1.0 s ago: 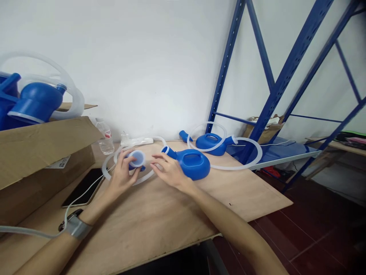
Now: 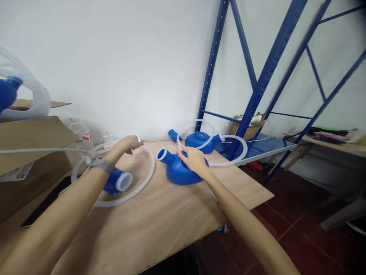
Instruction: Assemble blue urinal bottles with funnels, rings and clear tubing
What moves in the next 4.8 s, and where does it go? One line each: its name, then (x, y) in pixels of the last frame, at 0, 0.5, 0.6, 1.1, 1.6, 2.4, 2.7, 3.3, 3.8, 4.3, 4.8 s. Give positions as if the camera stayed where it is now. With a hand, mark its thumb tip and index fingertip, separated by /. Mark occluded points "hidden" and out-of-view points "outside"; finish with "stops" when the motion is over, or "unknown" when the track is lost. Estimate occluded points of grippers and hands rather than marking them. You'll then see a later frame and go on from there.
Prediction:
blue urinal bottle: (184, 169) (180, 162) stops
clear corrugated tube: (127, 199) (129, 198) (130, 198) (135, 191) (132, 196) (132, 208) (130, 212) (130, 216) (134, 214) stops
right hand: (179, 151)/(181, 155) (173, 147)/(175, 151) (173, 148)/(175, 151) (173, 147)/(175, 151) (173, 147)/(176, 151) (172, 147)/(175, 151) (173, 146)/(174, 151) (173, 145)/(174, 150) (172, 146)/(174, 151) (168, 151)/(173, 152) (167, 153)/(169, 150)

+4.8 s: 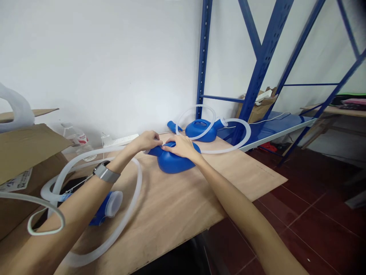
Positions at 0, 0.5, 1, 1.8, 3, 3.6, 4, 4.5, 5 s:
blue funnel with handle: (106, 207) (106, 207) (106, 207) (106, 207) (132, 167) (144, 150) (134, 134) stops
blue urinal bottle: (176, 157) (176, 157) (174, 158) (173, 154) (168, 160) (177, 146) (169, 150) (159, 146) (149, 137)
clear corrugated tube: (131, 212) (132, 212) (134, 212) (131, 219) (58, 76) (114, 91) (113, 95) (120, 103) (122, 109)
left hand: (161, 143)/(159, 145) (160, 144)/(161, 140) (160, 145)/(163, 143) (137, 164)/(140, 159) (114, 173)/(132, 161) (138, 156)/(148, 150) (139, 161)/(145, 153) (155, 154)/(147, 140) (164, 147)/(155, 134)
right hand: (162, 146)/(165, 144) (162, 147)/(164, 143) (162, 146)/(164, 144) (163, 140)/(171, 140) (165, 145)/(167, 139) (184, 128)/(189, 125) (172, 138)/(176, 127) (157, 138)/(156, 128) (146, 129)/(149, 122)

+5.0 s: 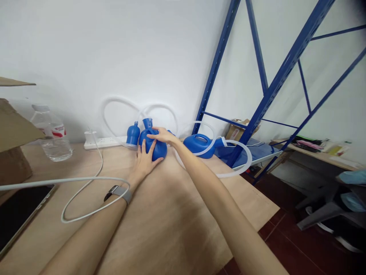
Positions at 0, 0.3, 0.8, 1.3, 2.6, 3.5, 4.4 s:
blue urinal bottle: (153, 144) (148, 139) (147, 139) (150, 142) stops
clear corrugated tube: (137, 107) (130, 111) stops
blue urinal bottle: (200, 146) (198, 146) (213, 167) (200, 180) (169, 165) stops
blue funnel with handle: (171, 134) (171, 134) (171, 134) (161, 173) (112, 205) (106, 219) (120, 203)
clear corrugated tube: (217, 157) (213, 155) (233, 190) (226, 205) (204, 184) stops
white plastic ring: hidden hidden hidden hidden (48, 253) outside (49, 269)
translucent round cap: hidden hidden hidden hidden (65, 210) hidden (89, 194)
left hand: (161, 157)/(154, 140) (154, 151)/(147, 137) (151, 152)/(151, 140) (152, 177)/(162, 164) (58, 193)/(68, 186) (88, 218)/(73, 210) (86, 219)/(86, 211)
right hand: (147, 133)/(150, 126) (196, 140)/(203, 131) (214, 170)/(216, 150) (216, 184)/(203, 158) (106, 224)/(105, 187) (104, 237)/(96, 201) (119, 219)/(111, 190)

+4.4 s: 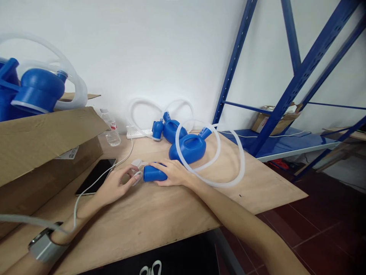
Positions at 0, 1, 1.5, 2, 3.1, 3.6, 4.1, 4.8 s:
blue funnel with handle: (155, 173) (153, 176) (158, 163) (159, 168) (151, 174) (151, 172) (153, 173) (145, 167)
clear corrugated tube: (211, 155) (211, 155) (211, 155) (211, 155) (230, 151) (220, 158) (226, 154) (218, 157)
white plastic ring: (137, 177) (123, 196) (123, 196) (123, 196) hidden hidden hidden hidden
translucent round cap: (137, 163) (143, 161) (127, 161) (124, 189) hidden hidden hidden hidden
left hand: (139, 175)/(138, 173) (145, 161)/(140, 170) (135, 163)/(130, 170) (125, 194)/(132, 183) (154, 182)/(153, 166) (152, 164)/(146, 160) (156, 176)/(154, 167) (146, 161)/(141, 160)
right hand: (155, 181)/(149, 163) (153, 183)/(146, 168) (157, 174)/(155, 153) (165, 186)/(157, 156) (165, 173)/(166, 180) (167, 168)/(165, 173) (167, 168)/(168, 174) (162, 175)/(159, 163)

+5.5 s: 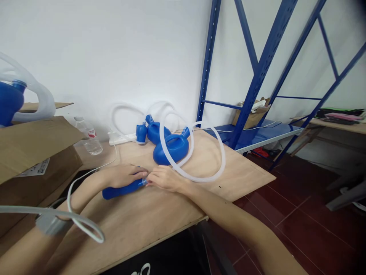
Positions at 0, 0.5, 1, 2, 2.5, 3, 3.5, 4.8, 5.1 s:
blue funnel with handle: (123, 188) (122, 188) (115, 202) (123, 199) (129, 196) (128, 187) (129, 187) stops
clear corrugated tube: (193, 150) (192, 151) (190, 154) (185, 153) stops
left hand: (147, 173)/(146, 176) (145, 177)/(145, 182) (147, 179)/(144, 188) (149, 176)/(146, 182) (150, 164)/(144, 176) (148, 165)/(147, 171) (151, 170)/(148, 177) (154, 169)/(154, 176) (155, 168)/(155, 176)
right hand: (144, 185)/(149, 182) (146, 180)/(151, 178) (144, 185)/(149, 176) (144, 187)/(153, 176) (147, 183)/(152, 172) (148, 179)/(155, 169) (148, 179)/(154, 171) (150, 179)/(150, 171) (155, 175)/(152, 170)

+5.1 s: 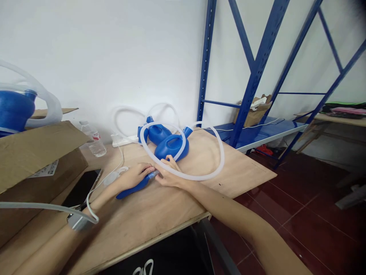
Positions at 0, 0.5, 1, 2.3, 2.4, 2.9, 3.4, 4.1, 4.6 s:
blue urinal bottle: (173, 148) (173, 148) (173, 148) (173, 148) (173, 148) (173, 148) (179, 148) (183, 149) (167, 167)
blue funnel with handle: (133, 187) (137, 183) (138, 175) (121, 177) (120, 177) (120, 165) stops
clear corrugated tube: (184, 151) (184, 151) (181, 151) (196, 144) (195, 145) (193, 147) (197, 147) (213, 158) (201, 169)
left hand: (156, 167)/(156, 175) (154, 169)/(154, 170) (137, 179)/(142, 165) unknown
right hand: (157, 174)/(153, 170) (150, 179)/(152, 170) (149, 175)/(148, 167) (155, 158)/(159, 161) (152, 164)/(157, 164) (149, 161)/(143, 154) (185, 132)/(185, 131) (190, 132)/(190, 130) (171, 142)/(172, 141)

